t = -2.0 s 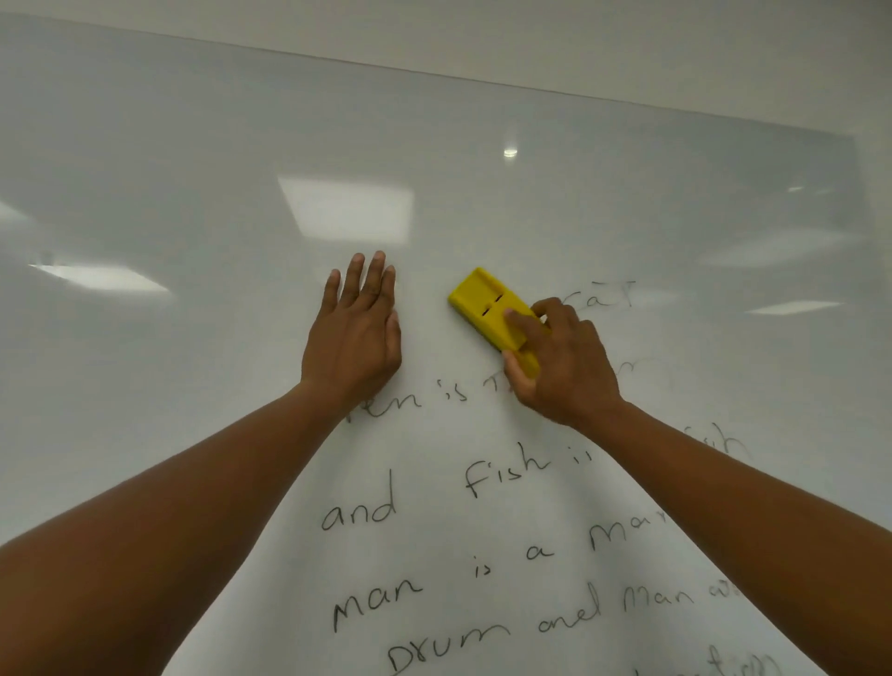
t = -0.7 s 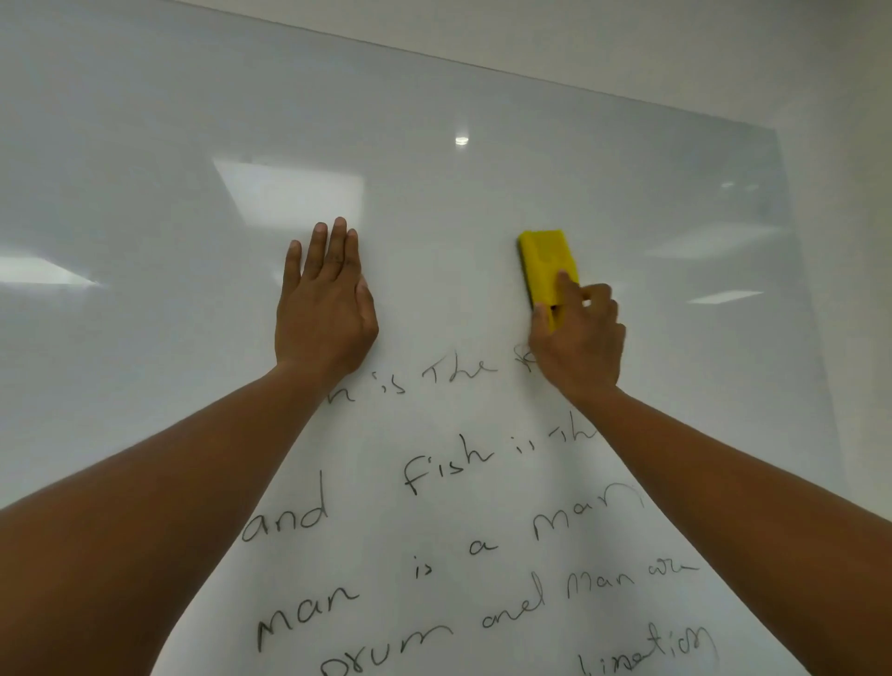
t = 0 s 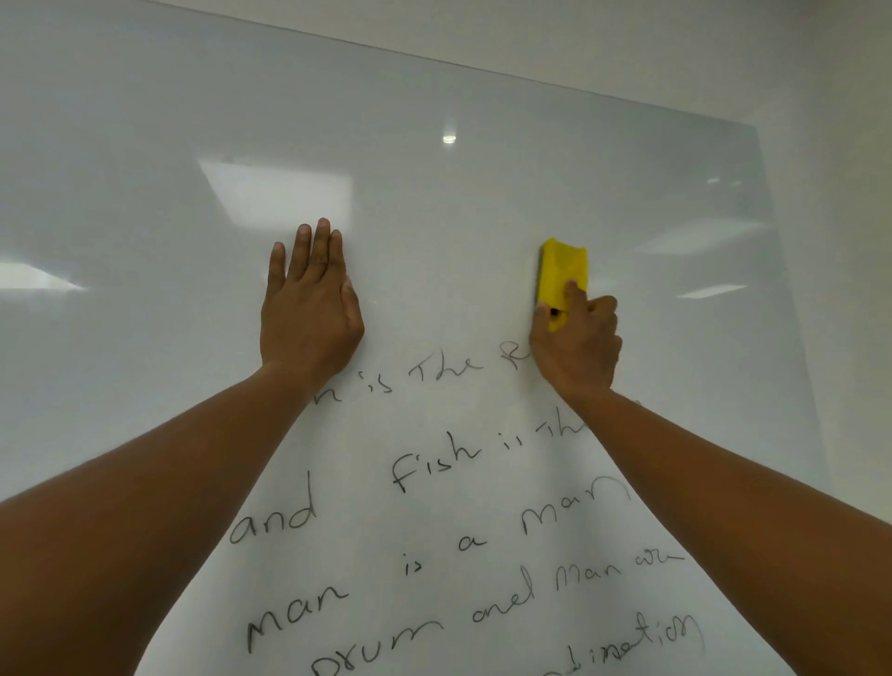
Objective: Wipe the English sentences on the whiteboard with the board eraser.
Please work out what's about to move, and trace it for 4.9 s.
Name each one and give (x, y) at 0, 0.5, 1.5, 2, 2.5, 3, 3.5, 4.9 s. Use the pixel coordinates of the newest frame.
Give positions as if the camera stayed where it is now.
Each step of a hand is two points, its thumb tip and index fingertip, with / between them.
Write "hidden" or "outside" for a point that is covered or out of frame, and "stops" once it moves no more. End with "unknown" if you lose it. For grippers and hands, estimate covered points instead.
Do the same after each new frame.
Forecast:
yellow board eraser: (563, 287) (563, 285) (333, 383) (326, 391) (317, 402) (308, 421) (297, 409) (386, 383)
left hand: (340, 281)/(326, 229) (332, 277)/(325, 229) (202, 346)/(190, 290) (196, 381)/(181, 323) (190, 412)/(173, 355) (188, 443)/(171, 385) (186, 453)/(172, 395) (196, 456)/(173, 395)
right hand: (543, 304)/(572, 282) (547, 305)/(576, 284) (358, 415)/(341, 370) (349, 422)/(335, 376) (340, 436)/(323, 389) (334, 452)/(313, 411) (323, 441)/(300, 398) (394, 423)/(390, 376)

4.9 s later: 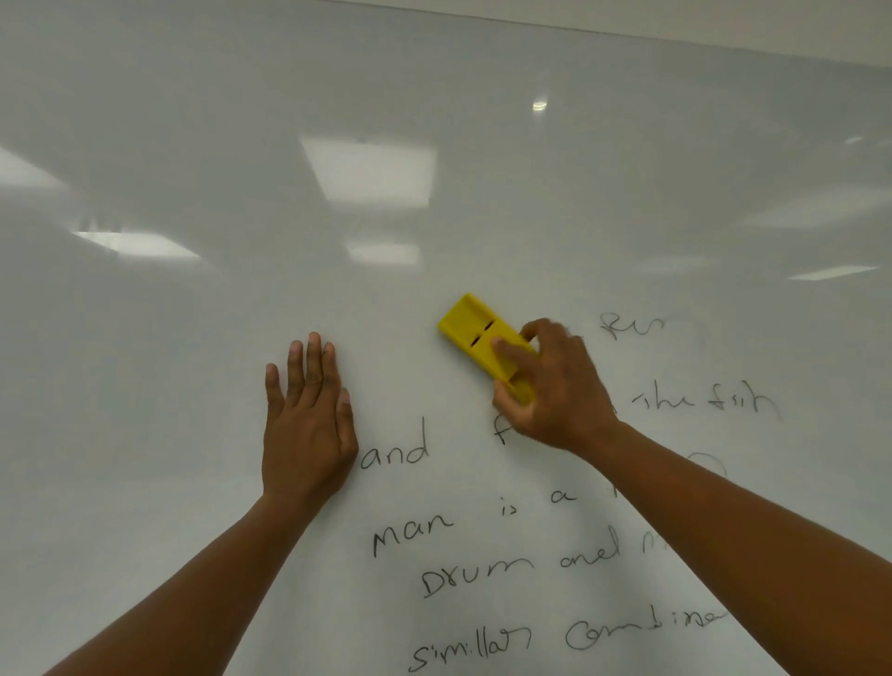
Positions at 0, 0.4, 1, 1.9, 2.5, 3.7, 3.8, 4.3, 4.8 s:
yellow board eraser: (493, 346) (494, 340) (440, 394) (434, 378) (408, 437) (424, 547) (423, 534) (419, 515) (430, 538)
left hand: (337, 395)/(319, 345) (336, 401)/(328, 351) (321, 448)/(309, 398) (319, 466)/(306, 415) (322, 481)/(306, 432) (319, 505)/(301, 456) stops
right hand: (499, 382)/(497, 339) (494, 378)/(498, 334) (455, 429)/(441, 388) (448, 415)/(439, 372) (430, 468)/(411, 429) (461, 555)/(429, 534) (459, 545)/(430, 521) (453, 532)/(423, 503) (464, 550)/(436, 526)

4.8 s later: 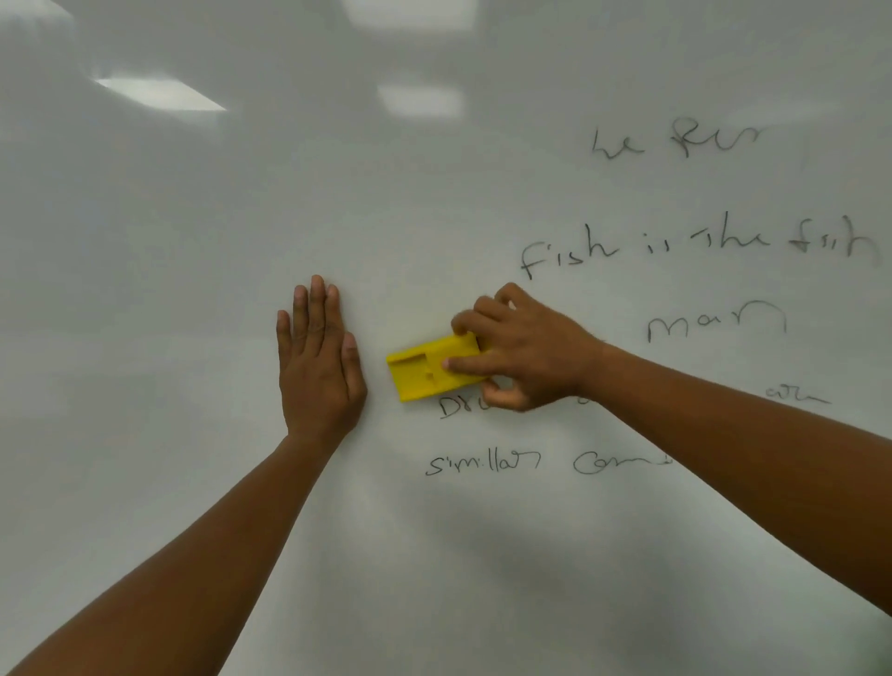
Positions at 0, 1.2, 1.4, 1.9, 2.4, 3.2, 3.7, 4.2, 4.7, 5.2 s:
yellow board eraser: (447, 364) (456, 300) (438, 361) (444, 342) (492, 316) (461, 453) (463, 466) (459, 424) (493, 386) (509, 411)
left hand: (340, 334)/(322, 286) (353, 390)/(335, 343) (354, 395)/(338, 348) (355, 401)/(338, 354) (362, 384)/(341, 339) (367, 396)/(348, 350) stops
right hand: (480, 377)/(454, 355) (481, 337)/(464, 299) (468, 388)/(439, 356) (477, 374)/(450, 340) (512, 354)/(497, 314) (498, 466)/(466, 452) (504, 470)/(471, 464) (493, 448)/(463, 428) (522, 418)/(497, 388) (544, 436)/(514, 412)

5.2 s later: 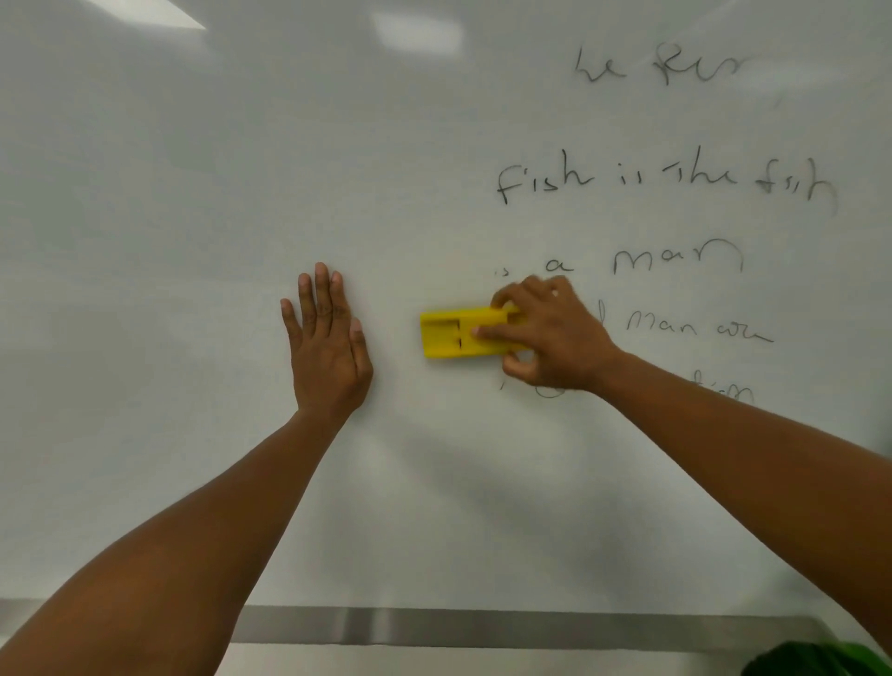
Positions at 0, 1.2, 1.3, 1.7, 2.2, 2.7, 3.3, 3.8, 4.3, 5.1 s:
yellow board eraser: (477, 332) (497, 352) (499, 295) (517, 381) (526, 342) (536, 252) (529, 219) (545, 179) (534, 174) (624, 80)
left hand: (345, 319)/(324, 273) (369, 302)/(342, 256) (377, 287)/(349, 241) (414, 226)/(395, 171) (437, 179)/(423, 118) (442, 176)/(430, 114) stops
right hand: (508, 356)/(482, 333) (537, 357)/(504, 348) (533, 320)/(504, 296) (551, 380)/(520, 379) (567, 347)/(533, 337) (565, 280)/(539, 249) (555, 251)/(534, 211) (565, 219)/(556, 172) (555, 214)/(545, 165) (622, 131)/(638, 68)

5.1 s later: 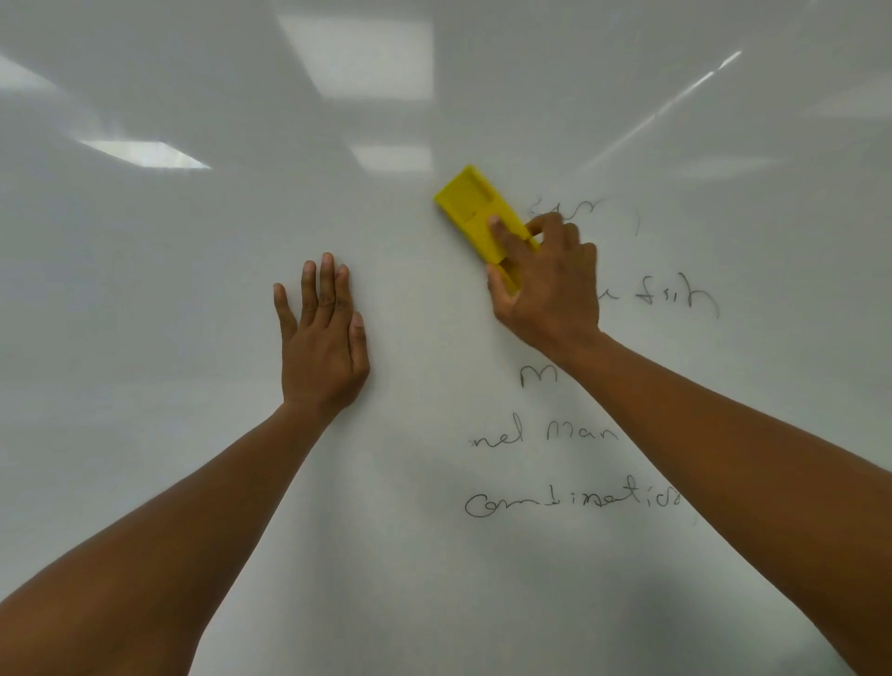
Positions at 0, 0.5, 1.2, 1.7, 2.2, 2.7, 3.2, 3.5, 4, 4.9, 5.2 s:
yellow board eraser: (491, 227) (490, 241) (648, 213) (541, 253) (710, 267) (717, 272) (594, 261) (699, 277) (555, 299) (590, 275) (570, 290)
left hand: (350, 314)/(333, 263) (412, 284)/(404, 232) (455, 264)/(446, 212) (456, 265)/(445, 213) (452, 267)/(442, 214) (452, 270)/(444, 218) (453, 272)/(443, 220) (451, 272)/(442, 220) (451, 277)/(443, 225) stops
right hand: (497, 268)/(502, 217) (501, 279)/(500, 230) (621, 245)/(662, 211) (545, 295)/(553, 247) (673, 287)/(725, 279) (682, 289)/(730, 284) (585, 301)/(613, 260) (664, 298)/(713, 290) (564, 343)/(568, 298) (577, 315)/(600, 271) (573, 332)/(583, 285)

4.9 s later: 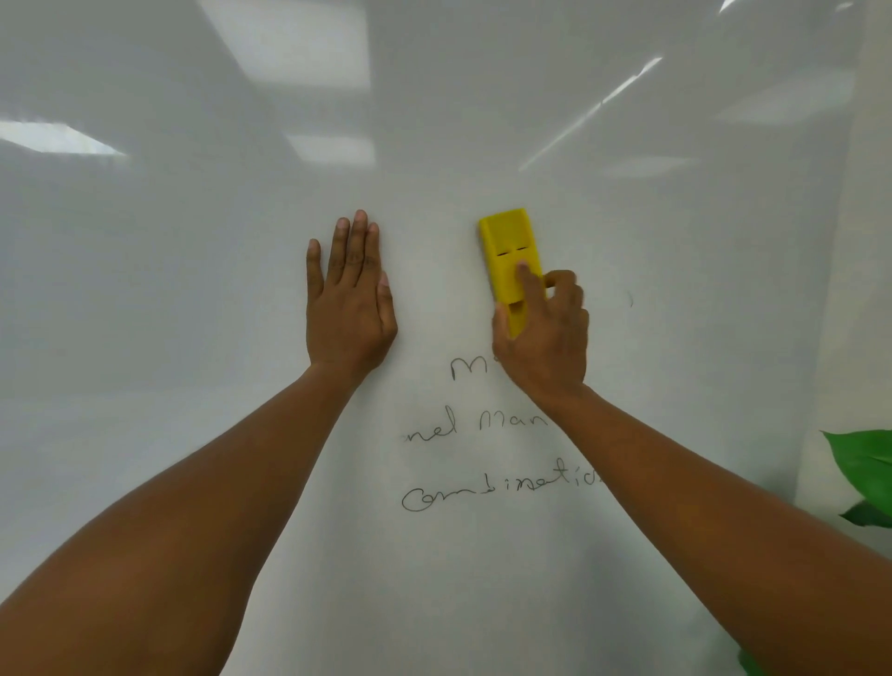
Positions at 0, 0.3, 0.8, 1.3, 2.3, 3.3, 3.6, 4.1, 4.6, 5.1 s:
yellow board eraser: (513, 268) (495, 282) (630, 318) (626, 314) (484, 367) (468, 391) (477, 375) (450, 424) (448, 428) (444, 429)
left hand: (375, 276)/(363, 223) (374, 278)/(363, 224) (373, 279)/(361, 226) (374, 286)/(363, 233) (372, 297)/(361, 245) (372, 302)/(362, 250) (371, 310)/(362, 258) (369, 315)/(361, 263) stops
right hand: (502, 307)/(522, 264) (499, 324)/(507, 278) (598, 326)/(639, 331) (592, 336)/(636, 327) (494, 403)/(485, 350) (485, 422)/(462, 379) (491, 407)/(473, 361) (474, 449)/(442, 415) (474, 449)/(439, 418) (470, 449)/(435, 419)

